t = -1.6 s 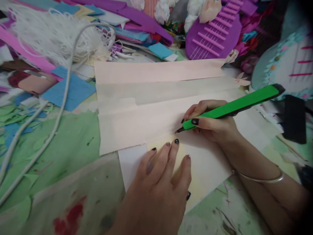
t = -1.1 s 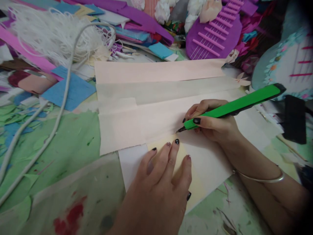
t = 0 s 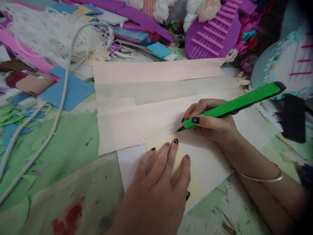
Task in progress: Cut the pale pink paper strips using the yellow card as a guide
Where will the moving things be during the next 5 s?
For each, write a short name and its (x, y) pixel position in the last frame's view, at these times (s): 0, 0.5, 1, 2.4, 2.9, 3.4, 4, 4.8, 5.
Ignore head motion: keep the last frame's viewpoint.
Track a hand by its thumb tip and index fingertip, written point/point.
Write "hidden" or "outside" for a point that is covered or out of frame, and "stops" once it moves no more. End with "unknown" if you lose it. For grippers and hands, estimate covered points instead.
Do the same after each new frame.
green utility knife: (232, 106) (233, 107) (233, 107) (225, 152) (218, 155) (217, 154) (218, 154) (222, 142) (218, 140)
left hand: (187, 184)/(188, 159) (185, 184)/(187, 159) (186, 186)/(188, 160) outside/(209, 197) unknown
right hand: (193, 120)/(200, 123) (191, 120)/(197, 124) (191, 121)/(198, 124) (210, 147)/(217, 130) (202, 151)/(209, 134) (202, 151)/(208, 134) (202, 151)/(207, 134) (210, 142)/(215, 125) (206, 139)/(211, 125)

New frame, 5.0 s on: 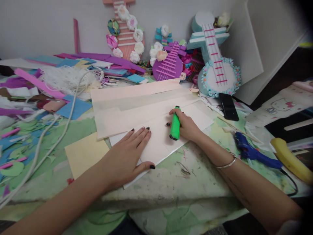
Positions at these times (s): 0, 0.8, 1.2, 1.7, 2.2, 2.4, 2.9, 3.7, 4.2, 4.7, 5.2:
green utility knife: (176, 124) (176, 125) (179, 125) (174, 135) stops
pale pink paper sheet: (148, 112) (150, 110) (153, 109) (155, 110) (155, 110) (155, 109) (157, 110) (157, 109) (156, 109) (157, 110) hidden
left hand: (156, 163)/(151, 135) (150, 153)/(153, 145) (142, 115)/(144, 116) (138, 103)/(139, 107) (138, 103)/(139, 106) (134, 105)/(131, 104) (111, 107)/(90, 110) (115, 106)/(116, 107) (117, 119)/(123, 108) (120, 117)/(123, 111) unknown
right hand: (168, 124)/(170, 116) (169, 124)/(170, 115) (172, 125)/(173, 114) (165, 134)/(165, 124) stops

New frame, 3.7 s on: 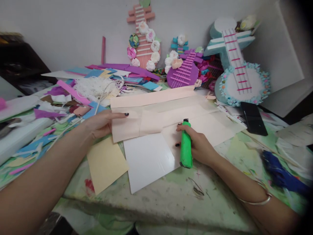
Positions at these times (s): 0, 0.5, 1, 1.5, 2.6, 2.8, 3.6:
green utility knife: (186, 144) (186, 144) (186, 144) (186, 144) (202, 137) (214, 138) (164, 131)
left hand: (130, 114)/(131, 114) (131, 127)/(137, 116) (134, 125)/(137, 119) unknown
right hand: (178, 144)/(178, 132) (177, 144)/(177, 132) (177, 144)/(177, 132) (177, 144)/(177, 132) (190, 133)/(195, 122) (192, 128)/(201, 120) (157, 134)/(157, 121)

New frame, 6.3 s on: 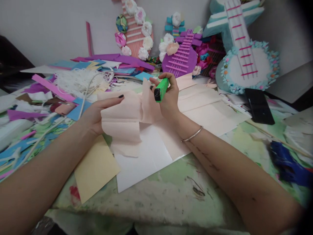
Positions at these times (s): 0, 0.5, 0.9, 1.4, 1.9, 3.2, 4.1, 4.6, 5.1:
green utility knife: (161, 89) (158, 90) (185, 67) (209, 145) (192, 161) (193, 174) (197, 176) (197, 176) (202, 180)
pale pink paper sheet: (163, 117) (162, 116) (164, 106) (166, 111) (158, 107) (146, 97) (147, 101) (142, 100) (142, 100)
right hand: (151, 82)/(158, 77) (150, 80)/(156, 76) (161, 53)/(173, 53) (198, 139)/(191, 128) (185, 156)/(175, 145) (183, 165)/(176, 153) (186, 168)/(179, 156) (187, 169)/(179, 157) (191, 169)/(182, 158)

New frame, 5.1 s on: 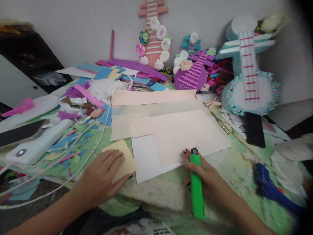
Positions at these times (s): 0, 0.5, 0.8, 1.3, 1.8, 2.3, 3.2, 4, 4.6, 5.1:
green utility knife: (197, 184) (203, 194) (200, 172) (183, 149) (182, 148) (184, 147) (182, 147) (180, 148) (190, 146) (189, 146)
yellow card: (119, 161) (129, 170) (166, 160) (169, 147) (166, 145) (167, 144) (165, 147) (165, 148) (167, 147) (172, 147)
left hand: (128, 170)/(127, 158) (118, 190)/(132, 180) (170, 196)/(177, 184) (154, 167)/(158, 160) (153, 169)/(159, 160) (151, 168)/(159, 162) (152, 168)/(159, 163) (152, 168)/(161, 159) (157, 166)/(161, 162) (166, 157)/(173, 154)
right hand: (189, 175)/(184, 166) (190, 181)/(189, 170) (180, 157)/(192, 150) (177, 143)/(182, 139) (175, 142)/(181, 136) (178, 139)/(183, 134) (175, 143)/(178, 136) (175, 144)/(178, 137) (182, 140)/(187, 135) (184, 142)/(188, 134)

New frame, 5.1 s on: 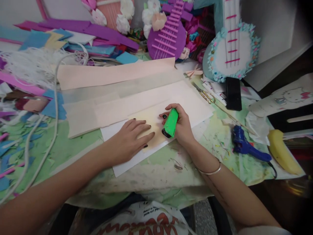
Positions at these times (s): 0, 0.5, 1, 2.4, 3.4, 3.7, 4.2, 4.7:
green utility knife: (171, 123) (171, 123) (167, 126) (177, 121) (192, 115) (194, 115) (179, 115) (175, 118)
yellow card: (151, 129) (146, 129) stops
left hand: (146, 141)/(154, 136) (141, 143)/(154, 136) (142, 144)/(153, 134) (146, 142)/(154, 131) (149, 135)/(154, 132) (150, 134)/(156, 126) (142, 134)/(154, 126) (142, 134)/(154, 126)
right hand: (164, 121)/(168, 110) (164, 116)/(168, 110) (158, 124)/(162, 113) (165, 112)/(169, 109) (185, 104)/(173, 100) (171, 108)/(173, 101) (159, 110)/(158, 104) (156, 114)/(154, 107)

